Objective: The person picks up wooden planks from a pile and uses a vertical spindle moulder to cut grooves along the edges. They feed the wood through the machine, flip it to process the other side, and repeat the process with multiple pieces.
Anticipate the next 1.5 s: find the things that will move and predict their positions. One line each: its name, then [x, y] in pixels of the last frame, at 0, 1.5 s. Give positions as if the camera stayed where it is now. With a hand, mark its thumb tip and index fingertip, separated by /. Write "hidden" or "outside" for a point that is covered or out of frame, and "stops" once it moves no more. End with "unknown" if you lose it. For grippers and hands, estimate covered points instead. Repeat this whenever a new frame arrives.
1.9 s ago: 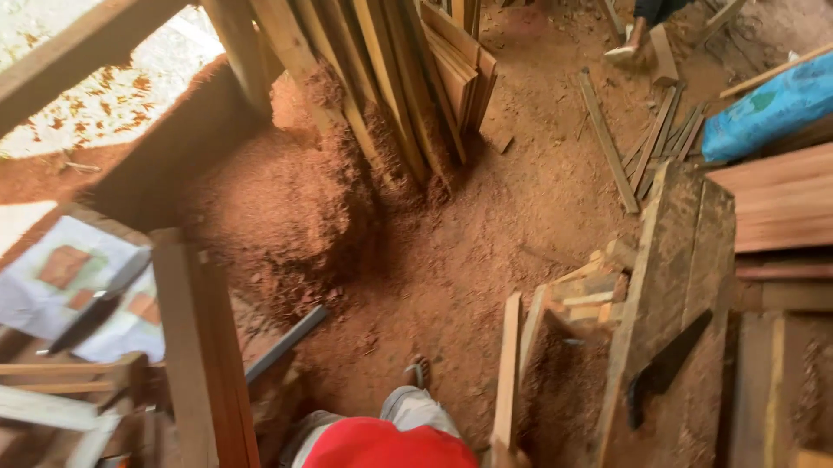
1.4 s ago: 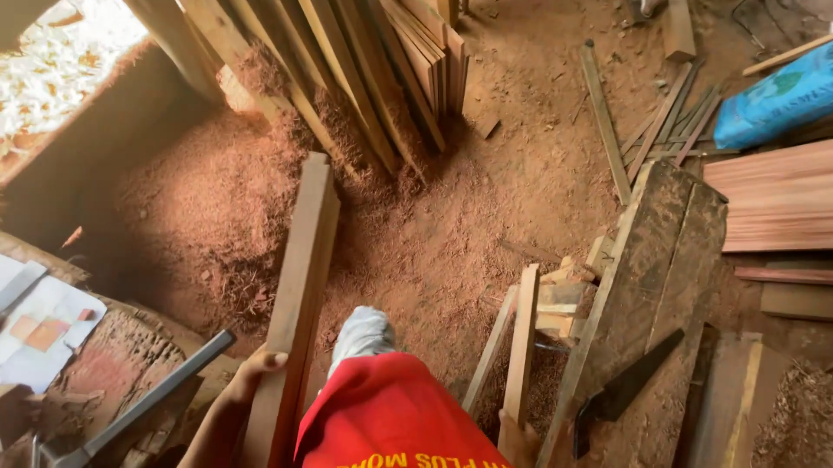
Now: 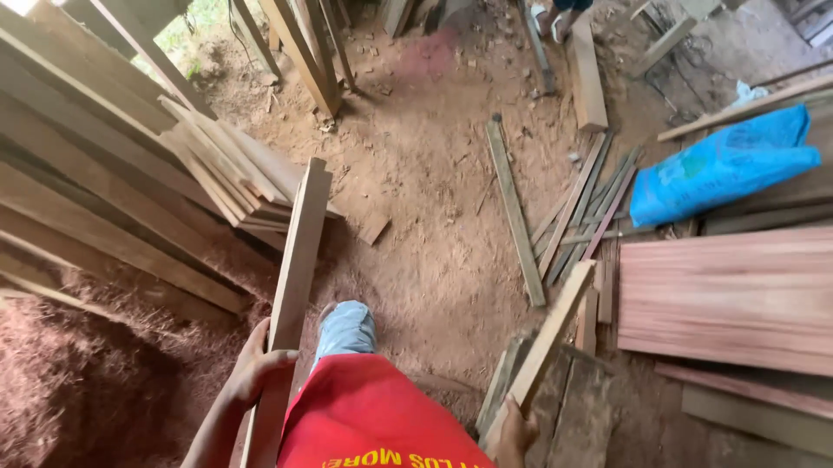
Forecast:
bundle of wooden planks: [286, 312] [340, 131]
left hand: [290, 351]/[283, 315] [359, 151]/[346, 157]

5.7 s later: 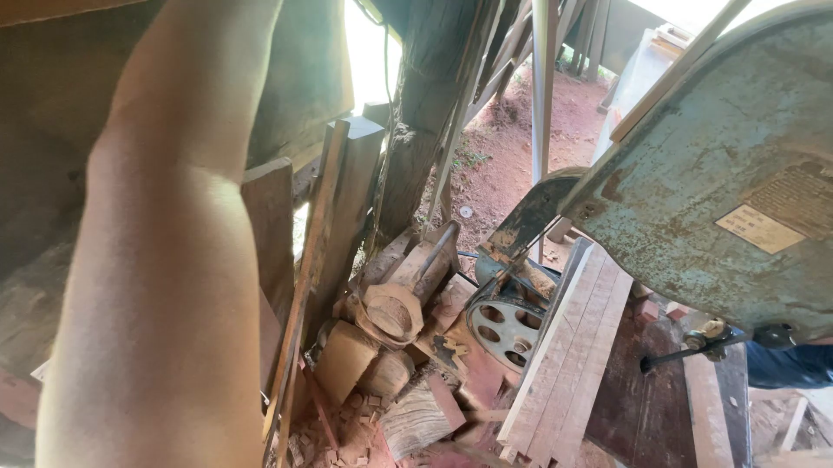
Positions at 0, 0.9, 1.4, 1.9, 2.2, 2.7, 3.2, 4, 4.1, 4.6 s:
wooden plank with notched end: hidden [694, 460] outside outside outside outside outside outside stops

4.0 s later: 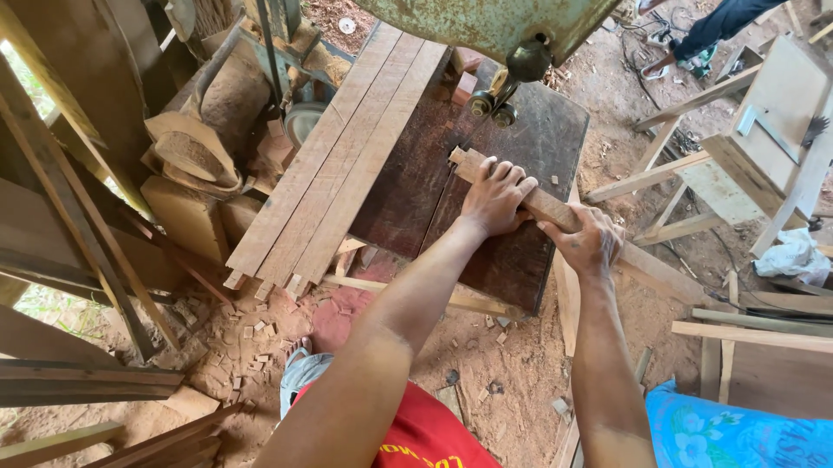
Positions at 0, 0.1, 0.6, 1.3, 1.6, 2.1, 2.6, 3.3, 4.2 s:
wooden plank with notched end: [570, 221] [570, 220] [569, 220] [569, 215] [569, 216] [571, 212] [572, 213] [576, 256] [573, 301]
left hand: [528, 214]/[532, 181] [528, 213]/[533, 181] [528, 212]/[532, 179] [529, 209]/[533, 177] [526, 209]/[532, 176] [529, 206]/[533, 174] [526, 205]/[533, 174] [518, 246]/[531, 216] [522, 336]/[526, 302]
right hand: [539, 227]/[570, 207] [540, 226]/[570, 206] [538, 224]/[573, 204] [539, 223]/[571, 202] [539, 221]/[571, 200] [543, 218]/[573, 197] [542, 217]/[574, 196] [570, 248]/[575, 242] [579, 322]/[604, 286]

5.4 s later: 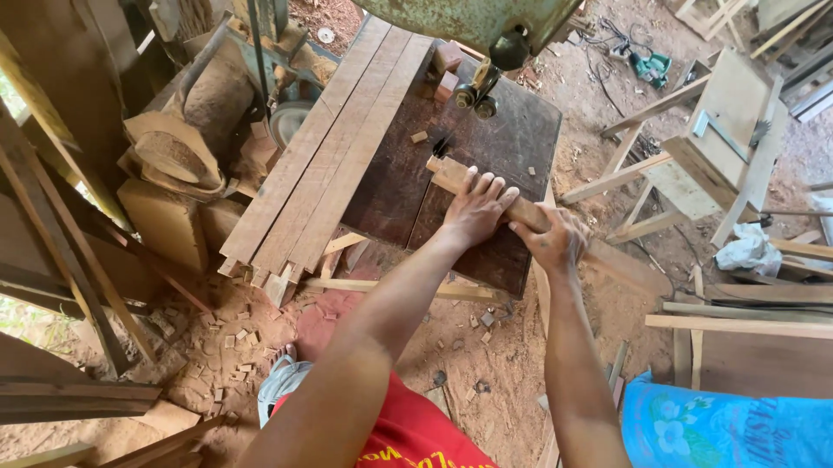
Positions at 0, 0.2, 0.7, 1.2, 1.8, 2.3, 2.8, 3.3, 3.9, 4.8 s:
wooden plank with notched end: [543, 222] [544, 219] [543, 216] [544, 212] [544, 210] [542, 209] [545, 207] [544, 206] [544, 206] [518, 261]
left hand: [502, 212]/[515, 186] [506, 208]/[516, 184] [508, 210]/[514, 182] [507, 203]/[515, 178] [509, 204]/[517, 176] [508, 205]/[515, 175] [510, 203]/[517, 174] [509, 206]/[515, 172] [509, 205]/[515, 171] [471, 261]/[484, 236]
right hand: [510, 228]/[537, 209] [511, 224]/[539, 202] [511, 221]/[538, 201] [510, 219]/[540, 200] [512, 216]/[541, 195] [512, 214]/[541, 193] [514, 213]/[542, 191] [512, 213]/[541, 190] [513, 212]/[541, 191] [508, 269]/[530, 240]

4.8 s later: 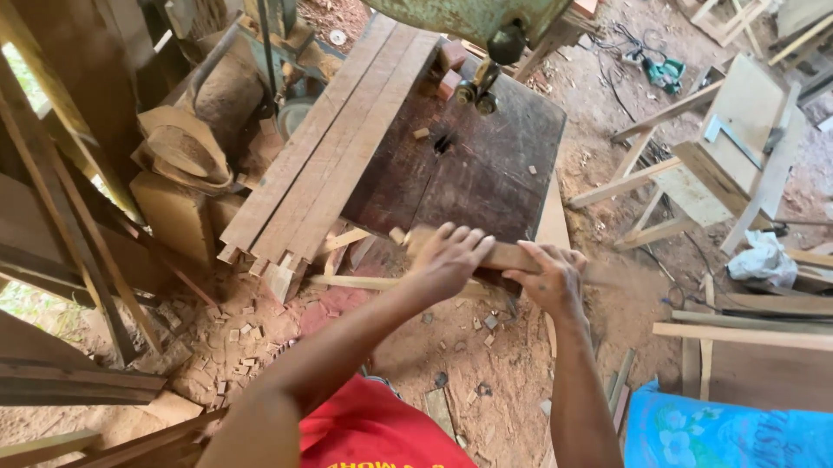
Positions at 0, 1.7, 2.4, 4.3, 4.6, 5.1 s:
wooden plank with notched end: [521, 259] hidden outside hidden hidden hidden
left hand: [473, 257]/[487, 232] [324, 411]/[309, 409] outside outside outside outside

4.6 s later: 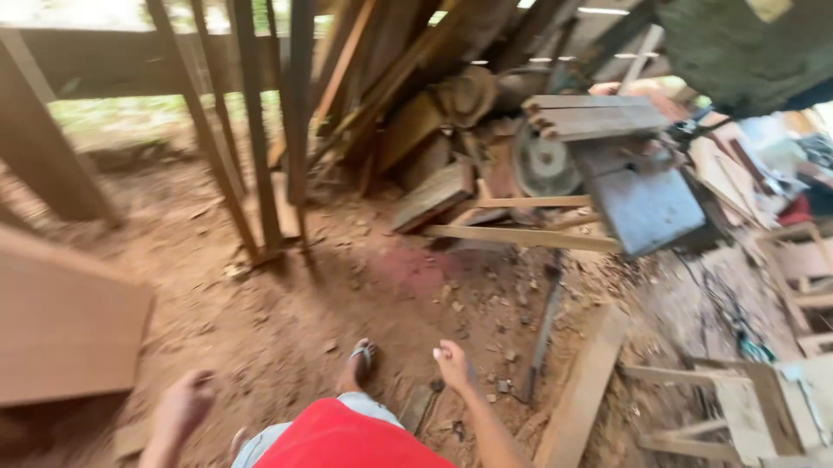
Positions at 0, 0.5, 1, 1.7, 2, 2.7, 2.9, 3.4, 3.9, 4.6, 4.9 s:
wooden plank with notched end: [605, 129] [605, 129] [754, 63] [613, 244] [642, 249] [746, 228] [767, 206] [740, 197] [725, 194] stops
left hand: [219, 387]/[218, 376] [283, 348]/[274, 347] [337, 270]/[329, 265] [579, 284]/[563, 285] [604, 287]/[587, 296] [629, 271]/[646, 248] [628, 270]/[641, 249] [630, 262]/[647, 247] stops
right hand: [435, 350]/[440, 341] [554, 216]/[547, 219] [562, 162]/[547, 169] [550, 398]/[550, 400] [577, 397]/[616, 396] [654, 356]/[686, 352] [638, 300]/[670, 297] [635, 290]/[660, 297] stops

